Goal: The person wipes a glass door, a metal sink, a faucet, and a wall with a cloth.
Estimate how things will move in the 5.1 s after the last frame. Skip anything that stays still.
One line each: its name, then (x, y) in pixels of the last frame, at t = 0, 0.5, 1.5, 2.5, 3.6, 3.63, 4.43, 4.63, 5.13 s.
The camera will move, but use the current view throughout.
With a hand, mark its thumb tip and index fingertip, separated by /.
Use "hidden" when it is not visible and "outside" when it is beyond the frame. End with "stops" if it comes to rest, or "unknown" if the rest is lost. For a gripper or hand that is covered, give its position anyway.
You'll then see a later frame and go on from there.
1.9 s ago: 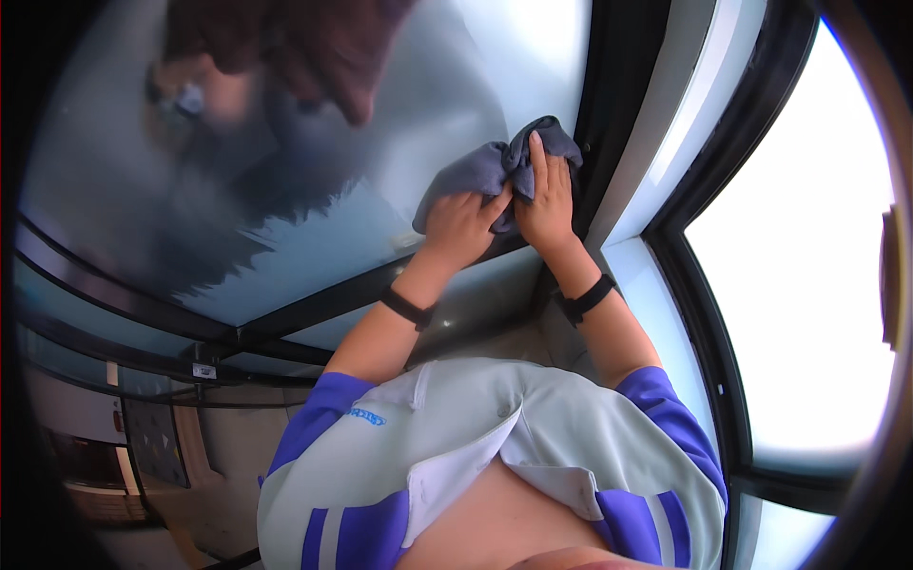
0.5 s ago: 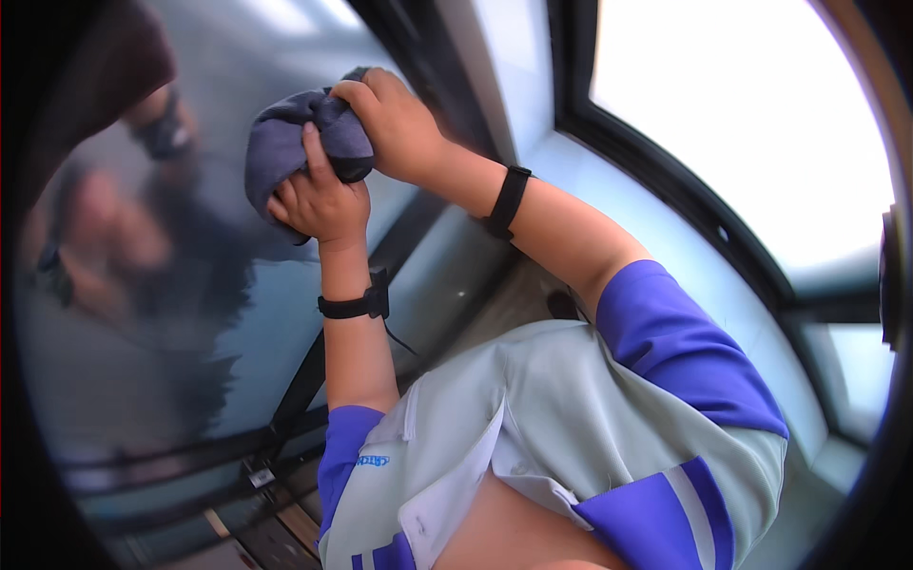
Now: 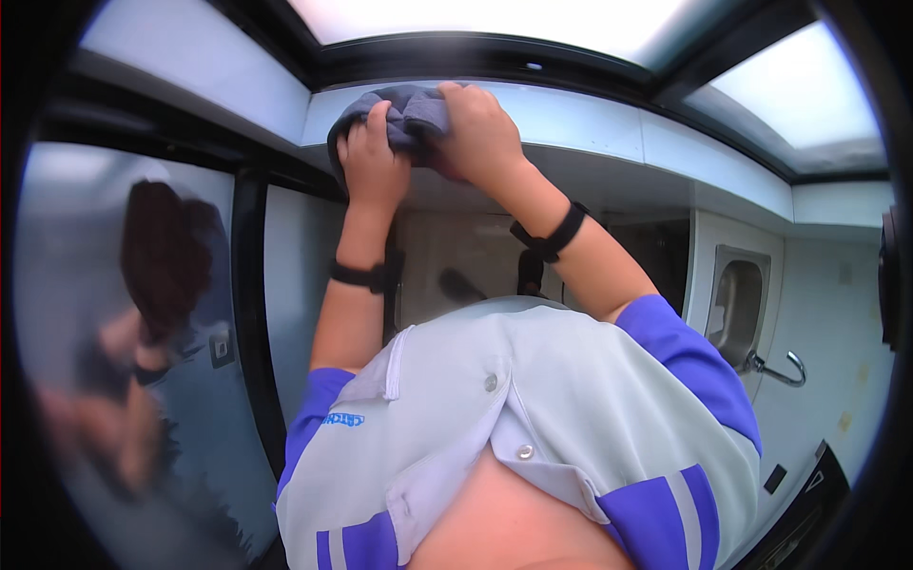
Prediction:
gray cloth with pink underside: (402, 120) (566, 128) (573, 140) (482, 123) (536, 129) (549, 130) (624, 146) (661, 153) (717, 180)
left hand: (407, 130)/(386, 99) (558, 147)/(556, 114) (558, 147)/(563, 111) (484, 142)/(468, 101) (519, 152)/(511, 105) (539, 159)/(533, 110) (595, 149)/(603, 113) (635, 162)/(646, 126) (695, 196)/(714, 178)
right hand: (430, 125)/(446, 89) (587, 152)/(598, 129) (605, 180)/(614, 145) (541, 164)/(525, 123) (579, 163)/(569, 133) (598, 161)/(592, 134) (652, 173)/(644, 146) (681, 173)/(679, 148) (727, 185)/(732, 169)

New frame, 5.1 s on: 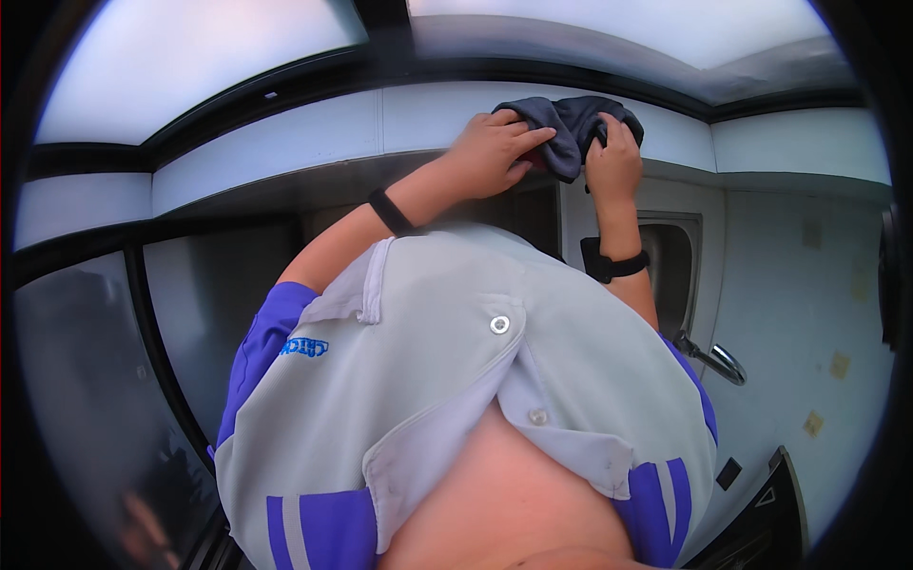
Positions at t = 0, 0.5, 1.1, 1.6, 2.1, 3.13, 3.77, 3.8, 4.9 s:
gray cloth with pink underside: (566, 130) (366, 137) (541, 131) (654, 136) (596, 131) (561, 293) (559, 325) (559, 338) (560, 367)
left hand: (525, 160)/(551, 129) (347, 171)/(342, 133) (505, 167)/(519, 142) (634, 149)/(646, 140) (561, 140)/(583, 128) (543, 281)/(569, 271) (531, 312)/(557, 315) (535, 325)/(559, 329) (550, 331)/(565, 344)
right hand: (593, 132)/(598, 110) (386, 175)/(384, 127) (572, 125)/(587, 124) (687, 128)/(701, 122) (625, 119)/(640, 122) (560, 338)/(571, 340) (555, 351)/(573, 344) (555, 361)/(573, 355) (546, 375)/(569, 376)

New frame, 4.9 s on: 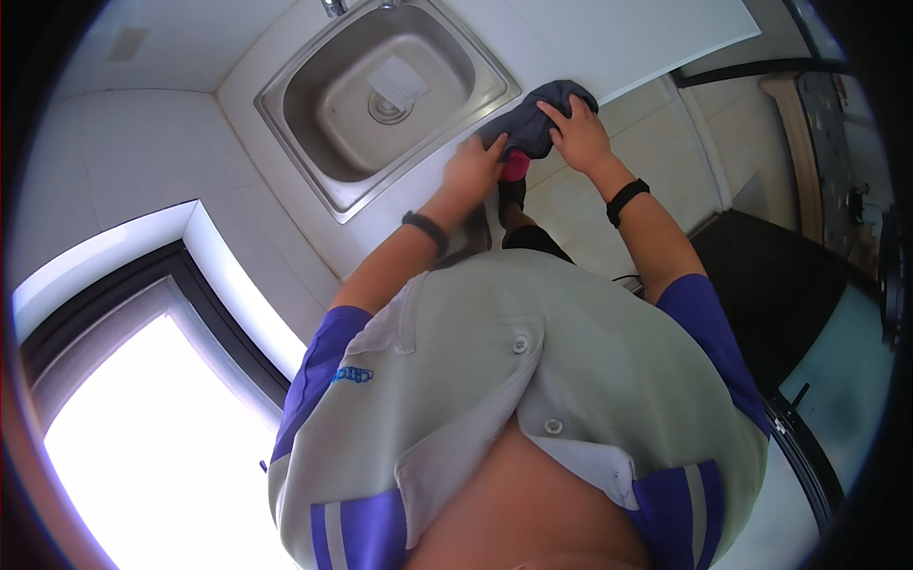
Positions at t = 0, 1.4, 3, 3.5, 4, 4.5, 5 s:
gray cloth with pink underside: (531, 123) (470, 25) outside outside outside outside outside
left hand: (496, 165)/(501, 134) (475, 72)/(460, 44) (412, 15)/outside (392, 2)/outside outside outside outside
right hand: (549, 129)/(537, 101) (477, 24)/(462, 0) outside outside outside outside outside

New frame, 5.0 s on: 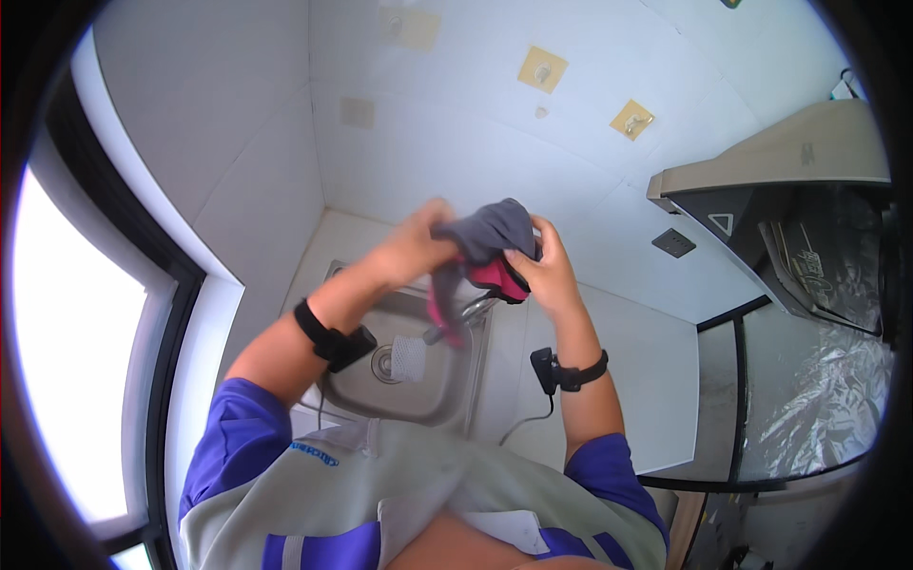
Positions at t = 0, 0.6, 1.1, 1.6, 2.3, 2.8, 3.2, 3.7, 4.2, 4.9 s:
gray cloth with pink underside: (485, 252) (467, 101) (452, 91) (462, 109) (467, 130) (472, 111) (476, 99) (474, 120) (486, 110) (478, 103)
left hand: (450, 247)/(447, 227) (473, 125)/(497, 104) (453, 111)/(469, 86) (463, 117)/(487, 96) (461, 145)/(486, 109) (475, 127)/(492, 95) (482, 124)/(486, 80) (473, 140)/(487, 98) (480, 135)/(491, 89) (482, 120)/(494, 77)
right hand: (510, 243)/(524, 210) (502, 119)/(509, 111) (500, 112)/(502, 97) (502, 123)/(500, 90) (495, 143)/(494, 105) (497, 131)/(497, 91) (500, 124)/(498, 80) (499, 135)/(493, 96) (500, 131)/(497, 90) (500, 123)/(502, 76)

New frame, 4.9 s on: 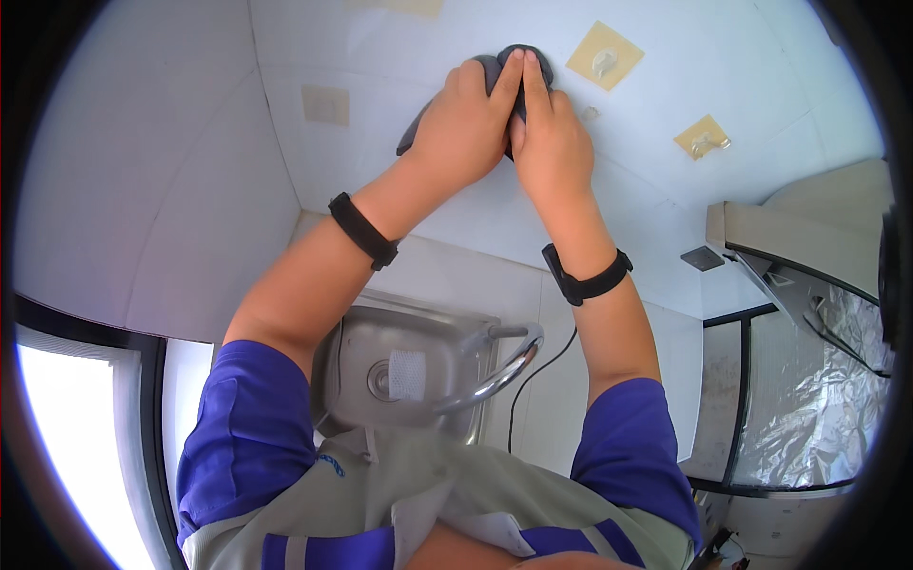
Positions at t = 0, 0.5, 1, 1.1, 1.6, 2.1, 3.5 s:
gray cloth with pink underside: (492, 88) (474, 114) (496, 101) (509, 82) (506, 118) (533, 75) (495, 135)
left hand: (496, 111)/(517, 55) (475, 124)/(500, 76) (495, 127)/(507, 77) (508, 110)/(519, 57) (492, 140)/(501, 93) (516, 102)/(541, 52) (469, 153)/(498, 111)
right hand: (519, 115)/(528, 53) (510, 125)/(511, 76) (515, 127)/(516, 79) (526, 110)/(529, 57) (518, 135)/(514, 90) (531, 108)/(552, 57) (498, 159)/(509, 113)

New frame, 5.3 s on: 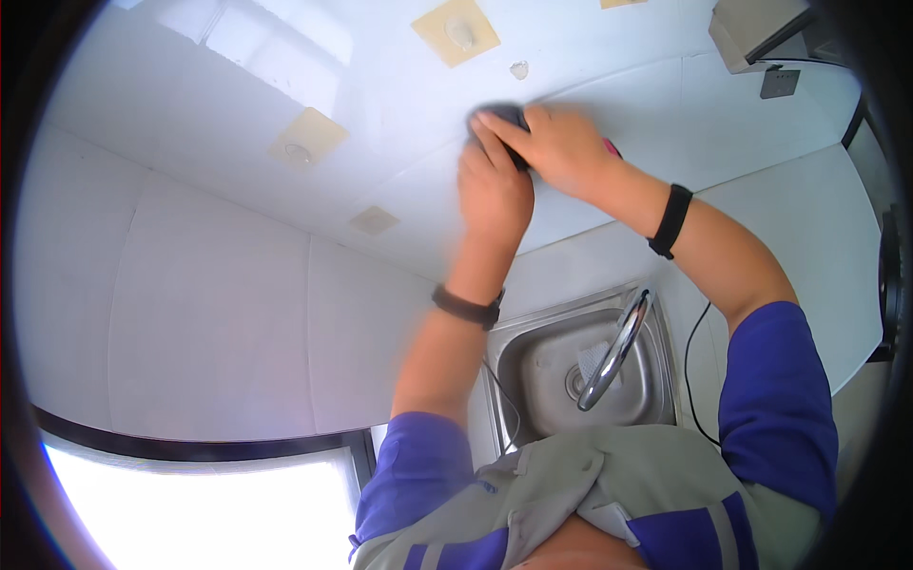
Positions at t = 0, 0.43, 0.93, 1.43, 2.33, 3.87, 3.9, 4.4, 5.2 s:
gray cloth with pink underside: (508, 133) (492, 110) (408, 112) (394, 91) (408, 130) (351, 62) (348, 65) (411, 132) (494, 176)
left hand: (506, 139)/(464, 99) (491, 136)/(461, 94) (445, 129)/(400, 110) (454, 112)/(389, 87) (445, 159)/(413, 124) (440, 126)/(393, 92) (433, 118)/(380, 87) (466, 173)/(429, 143) (495, 192)/(485, 177)
right hand: (523, 123)/(480, 96) (507, 117)/(468, 99) (415, 113)/(414, 103) (392, 86)/(383, 71) (397, 110)/(385, 106) (320, 14)/(292, 16) (300, 14)/(274, 16) (387, 108)/(364, 108) (500, 158)/(492, 151)

